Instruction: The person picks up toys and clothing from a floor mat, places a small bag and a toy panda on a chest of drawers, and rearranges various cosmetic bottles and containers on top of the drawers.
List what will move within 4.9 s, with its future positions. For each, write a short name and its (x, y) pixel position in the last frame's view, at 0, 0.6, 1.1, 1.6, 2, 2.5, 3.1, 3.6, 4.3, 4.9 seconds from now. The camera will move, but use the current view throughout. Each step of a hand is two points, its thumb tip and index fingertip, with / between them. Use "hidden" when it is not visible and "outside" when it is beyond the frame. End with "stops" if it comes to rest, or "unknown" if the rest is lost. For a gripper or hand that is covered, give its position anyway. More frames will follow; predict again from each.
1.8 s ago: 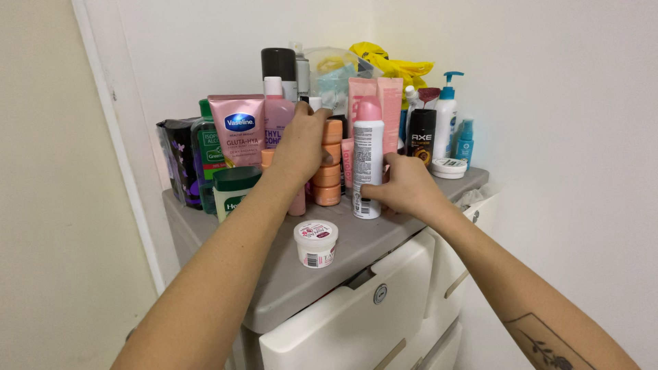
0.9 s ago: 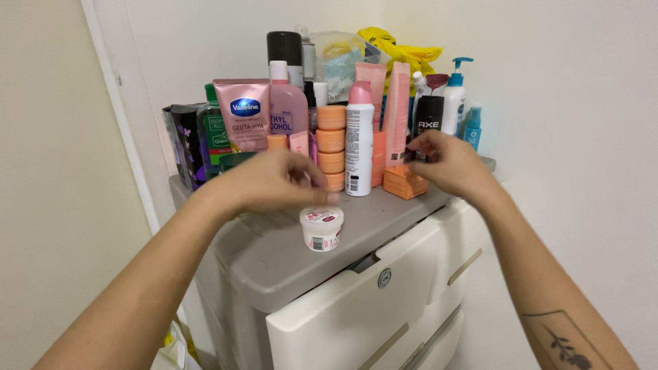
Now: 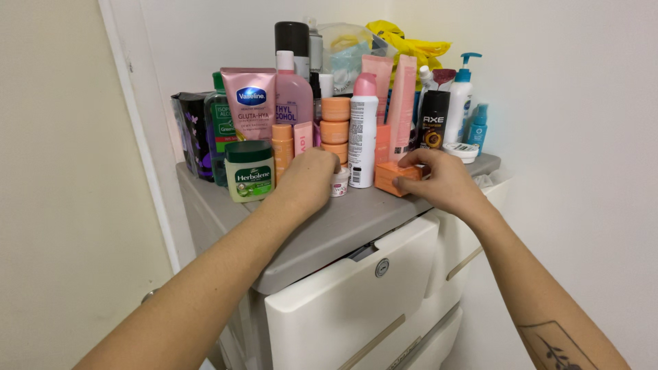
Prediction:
white spray can with pink cap: (363, 132) (363, 132) (363, 132) (363, 132) (363, 130) (358, 135) (397, 127) hidden hidden hidden
small white cream jar: (338, 182) (312, 190) (328, 156) (329, 160) (330, 166) (330, 166) (330, 166) hidden hidden hidden
small orange box: (396, 178) (346, 187) (332, 188) (337, 184) (338, 183) (335, 187) (372, 177) hidden hidden hidden
left hand: (326, 181)/(337, 167) (319, 202)/(305, 170) (343, 178)/(321, 135) (319, 187)/(308, 180) (332, 204)/(306, 192) (331, 191)/(309, 151) (266, 243)/(250, 211) outside unknown
right hand: (398, 184)/(405, 169) (349, 199)/(359, 176) (341, 161)/(336, 137) (332, 157)/(339, 151) (364, 159)/(389, 143) (366, 169)/(380, 152) (338, 242)/(337, 213) outside unknown

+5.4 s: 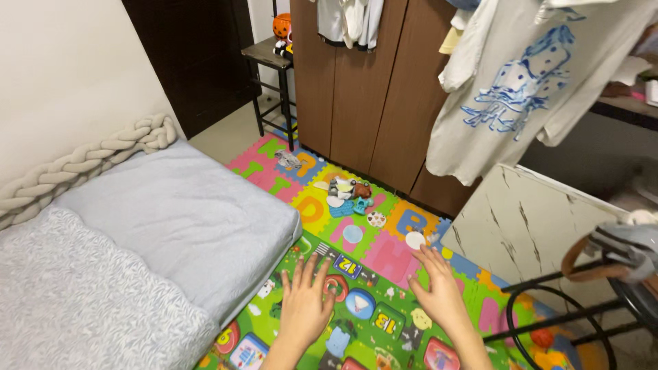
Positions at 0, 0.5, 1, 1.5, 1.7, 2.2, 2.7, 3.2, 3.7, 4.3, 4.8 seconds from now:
grey and orange dinosaur toy truck: (353, 189) (353, 189) (353, 189) (353, 189) (365, 183) (357, 177) (347, 167) (309, 155) (263, 100) (231, 47) (235, 22)
teal plastic animal toy: (361, 206) (361, 206) (361, 206) (361, 206) (374, 198) (375, 207) (378, 187) (351, 136) (311, 90) (278, 41) (267, 9)
left hand: (333, 289)/(326, 260) (333, 170)/(327, 151) (318, 147)/(316, 138) (338, 175)/(341, 171) (346, 175)/(347, 170) (347, 164)/(348, 166) (328, 154)/(332, 157) (307, 139)/(303, 144) (265, 84)/(257, 88) (231, 26)/(224, 28) outside
right hand: (410, 281)/(415, 256) (393, 164)/(396, 151) (374, 149)/(378, 142) (366, 181)/(373, 174) (364, 182)/(376, 173) (366, 189)/(379, 187) (371, 170)/(379, 170) (347, 120)/(348, 118) (310, 75)/(309, 75) (273, 29)/(279, 28) outside

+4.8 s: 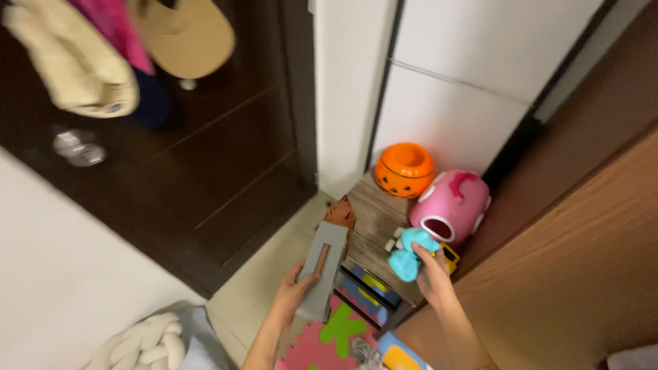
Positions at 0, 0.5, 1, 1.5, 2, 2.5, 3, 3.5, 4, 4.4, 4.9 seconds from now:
grey and orange dinosaur toy truck: (327, 261) (360, 219) (363, 208) (350, 187) (370, 205) (361, 221) (341, 224) (288, 154) (352, 117) (369, 132) (368, 137)
teal plastic animal toy: (412, 254) (406, 185) (396, 180) (373, 161) (364, 147) (356, 77) (345, 26) (338, 9) stops
orange pumpkin bucket: (404, 170) (404, 170) (404, 170) (404, 170) (404, 170) (404, 170) (404, 170) (388, 165) (367, 195) (363, 190) (363, 187)
left hand: (317, 275)/(313, 261) (343, 216)/(345, 209) (342, 203)/(348, 202) (330, 179)/(334, 172) (355, 199)/(359, 201) (354, 205)/(360, 203) (334, 208)/(341, 205) (284, 144)/(290, 139) (351, 103)/(356, 105) (371, 116)/(376, 120) (368, 125)/(372, 127)
right hand: (416, 246)/(423, 233) (414, 207)/(439, 206) (406, 210)/(431, 214) (388, 202)/(413, 205) (385, 199)/(408, 207) (397, 153)/(419, 160) (375, 112)/(397, 109) (360, 131)/(378, 124) (354, 167)/(363, 161) stops

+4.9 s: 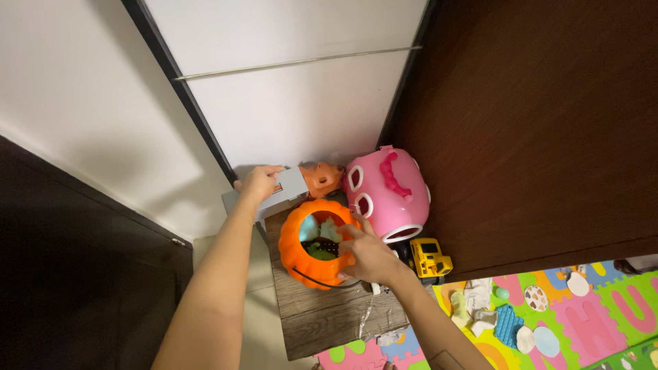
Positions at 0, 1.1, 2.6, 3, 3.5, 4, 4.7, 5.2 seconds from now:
grey and orange dinosaur toy truck: (287, 188) (325, 205) (343, 207) (343, 207) (343, 207) hidden hidden hidden
orange pumpkin bucket: (320, 244) (384, 273) (284, 211) (287, 213) (287, 213) hidden hidden hidden
left hand: (276, 174)/(281, 170) (315, 190)/(313, 190) (271, 221)/(245, 206) (269, 222)/(241, 208) (445, 333)/(461, 307) outside (617, 363)/(632, 350) (563, 311)/(562, 304)
right hand: (345, 278)/(343, 257) (416, 317)/(411, 289) (285, 237)/(288, 219) (333, 243)/(332, 218) (446, 331)/(463, 306) outside outside (618, 355)/(623, 350)

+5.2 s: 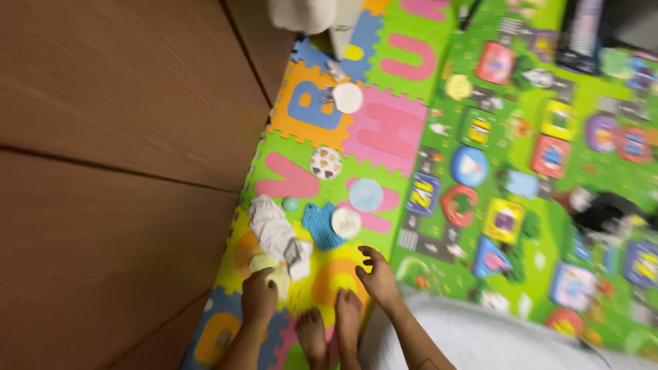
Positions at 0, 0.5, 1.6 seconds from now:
blue pop-it toy: (321, 225) (329, 232) (237, 276)
small mint green ball: (291, 205) hidden (183, 337)
left hand: (270, 286)/(268, 272) (302, 217)/(305, 200) (204, 337)/(150, 319)
right hand: (356, 268)/(361, 248) (334, 220)/(333, 203) (242, 299)/(235, 269)

